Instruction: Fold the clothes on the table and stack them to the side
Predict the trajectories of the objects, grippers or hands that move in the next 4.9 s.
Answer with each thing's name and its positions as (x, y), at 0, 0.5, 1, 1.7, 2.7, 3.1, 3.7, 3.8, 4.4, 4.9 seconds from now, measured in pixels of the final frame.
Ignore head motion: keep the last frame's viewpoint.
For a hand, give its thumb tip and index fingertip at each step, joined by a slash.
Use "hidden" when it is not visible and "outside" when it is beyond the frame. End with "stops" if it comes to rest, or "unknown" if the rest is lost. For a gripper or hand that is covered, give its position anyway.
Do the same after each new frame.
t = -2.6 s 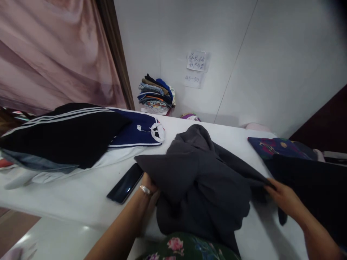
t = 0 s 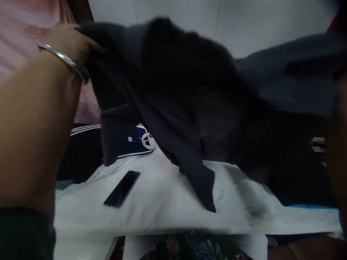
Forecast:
dark gray suit jacket: hidden hidden (197, 167) (199, 169) (204, 169) (202, 168) (201, 168) stops

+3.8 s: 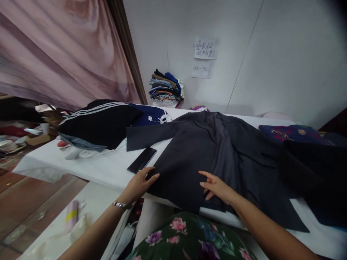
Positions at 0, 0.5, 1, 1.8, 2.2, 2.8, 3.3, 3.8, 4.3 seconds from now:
dark gray suit jacket: (215, 160) (215, 160) (214, 160) (209, 160) (203, 155) (202, 150) (201, 150) (205, 158) (211, 160)
left hand: (157, 174)/(155, 168) (154, 196)/(163, 175) (146, 195)/(160, 190) (165, 129)/(165, 130) (174, 119)/(171, 121) (171, 115)/(170, 117) (176, 116)/(175, 115) (193, 138)/(192, 133) (199, 151)/(198, 143)
right hand: (199, 183)/(198, 173) (217, 180)/(214, 173) (224, 178)/(218, 164) (213, 144)/(214, 136) (209, 131)/(210, 131) (206, 129)/(208, 132) (206, 128)/(208, 130) (211, 137)/(215, 134) (213, 162)/(217, 150)

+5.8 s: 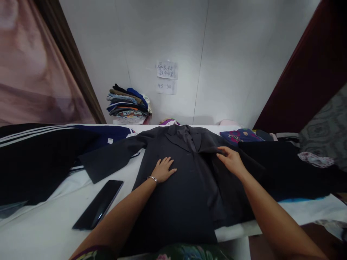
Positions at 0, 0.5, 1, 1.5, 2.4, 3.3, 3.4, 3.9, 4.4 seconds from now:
dark gray suit jacket: (190, 173) (191, 172) (193, 172) (189, 170) (190, 171) (189, 172) (189, 172) (189, 169) (188, 166)
left hand: (176, 169)/(174, 161) (187, 157)/(186, 156) unknown
right hand: (218, 154)/(217, 150) (221, 155)/(220, 149) (225, 156)/(223, 149) (198, 190)/(191, 182) (232, 207)/(224, 193) (205, 229)/(195, 218) (206, 212)/(198, 203) (195, 198)/(191, 185) (190, 197)/(186, 182)

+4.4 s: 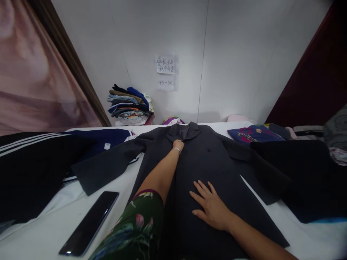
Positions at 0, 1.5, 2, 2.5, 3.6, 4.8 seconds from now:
dark gray suit jacket: (191, 173) (187, 176) (188, 180) (189, 183) (192, 181) (193, 189)
right hand: (194, 213)/(189, 192) (277, 241)/(265, 216) (277, 247)/(262, 219) (276, 231)/(268, 204) (304, 250)/(292, 223) (251, 256)/(239, 237)

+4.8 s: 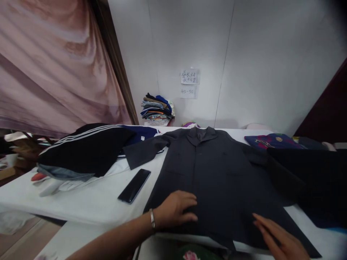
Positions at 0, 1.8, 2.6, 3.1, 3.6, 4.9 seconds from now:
dark gray suit jacket: (209, 173) (207, 166) (203, 169) (200, 168) (202, 168) (207, 170)
left hand: (197, 219)/(199, 205) (197, 130)/(197, 130) (174, 145)/(170, 147) (174, 141)/(172, 142) (172, 163)/(172, 157) (178, 221)/(182, 218)
right hand: (255, 231)/(246, 216) (197, 209)/(189, 189) (192, 214)/(189, 200) (188, 217)/(185, 200) (209, 216)/(203, 200) (218, 224)/(211, 217)

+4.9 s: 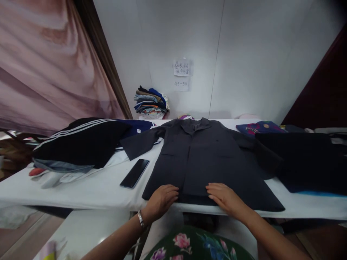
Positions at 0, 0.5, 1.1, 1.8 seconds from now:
left hand: (176, 198)/(180, 196) (170, 199)/(178, 193) (147, 196)/(156, 186) (165, 141)/(165, 141)
right hand: (211, 197)/(205, 193) (210, 204)/(202, 198) (212, 212)/(204, 203) (189, 158)/(189, 149)

